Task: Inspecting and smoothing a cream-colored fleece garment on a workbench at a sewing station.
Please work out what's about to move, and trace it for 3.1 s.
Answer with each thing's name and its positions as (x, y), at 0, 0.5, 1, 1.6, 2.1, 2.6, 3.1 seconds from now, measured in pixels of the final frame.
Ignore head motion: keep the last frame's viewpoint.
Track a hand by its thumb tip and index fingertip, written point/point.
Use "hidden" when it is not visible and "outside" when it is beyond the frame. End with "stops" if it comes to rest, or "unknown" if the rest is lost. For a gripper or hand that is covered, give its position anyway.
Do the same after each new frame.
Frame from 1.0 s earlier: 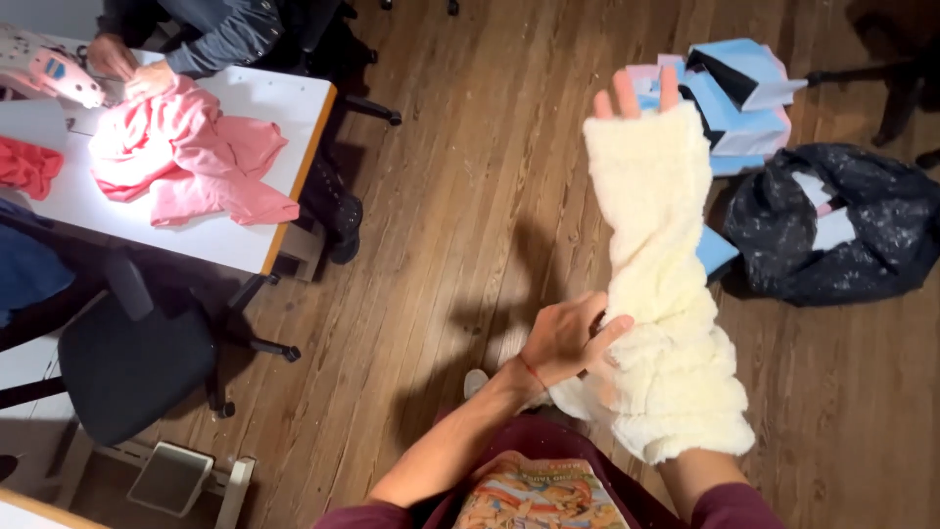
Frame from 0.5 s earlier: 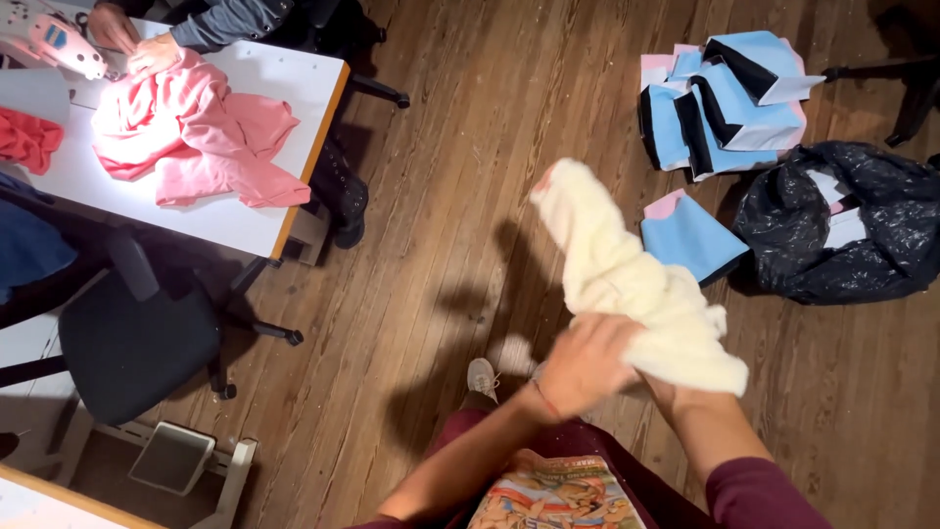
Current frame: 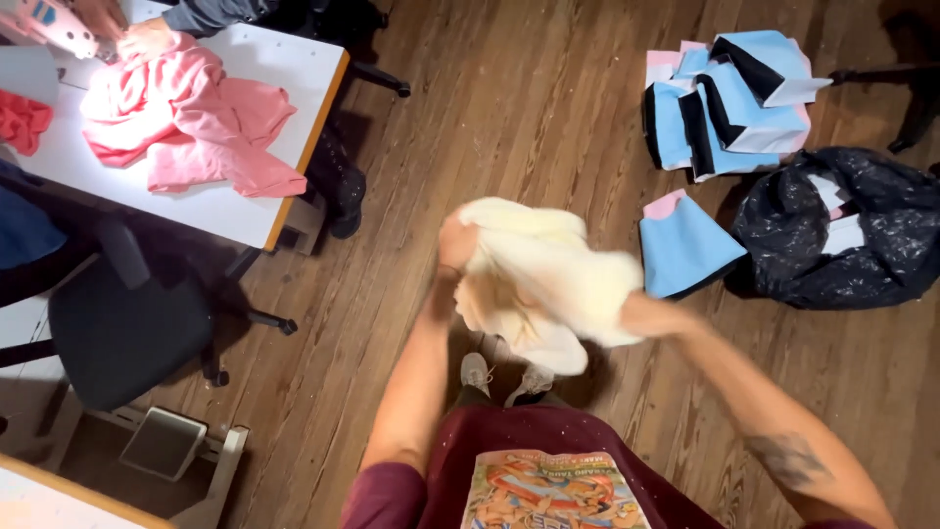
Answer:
cream fleece garment: (540, 279) (598, 179) outside outside outside outside outside
left hand: (477, 222)/(483, 207) (543, 125)/(557, 107) outside outside outside outside outside
right hand: (631, 303)/(630, 301) (787, 257)/(797, 243) outside outside outside outside outside

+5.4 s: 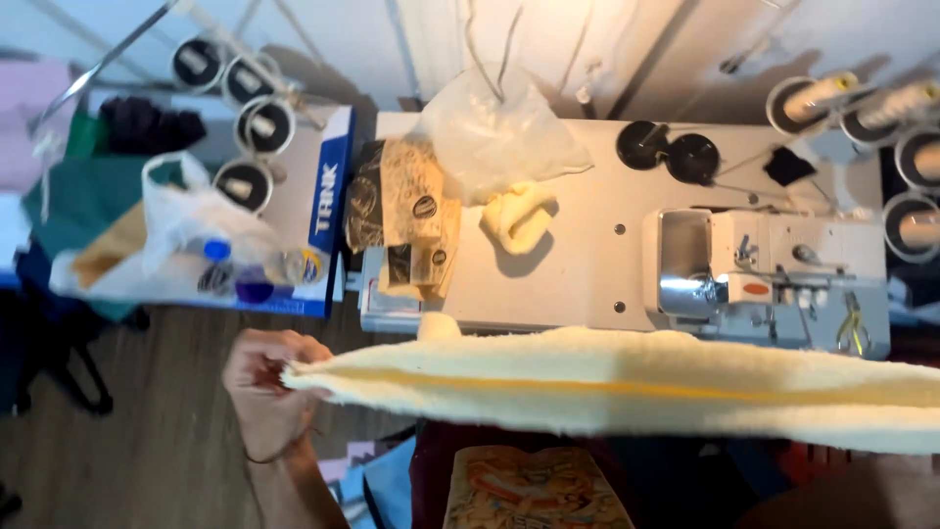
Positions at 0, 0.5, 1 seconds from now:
cream fleece garment: (632, 385) (568, 467) (596, 454)
left hand: (323, 385)/(291, 353) outside (315, 505)/(299, 513)

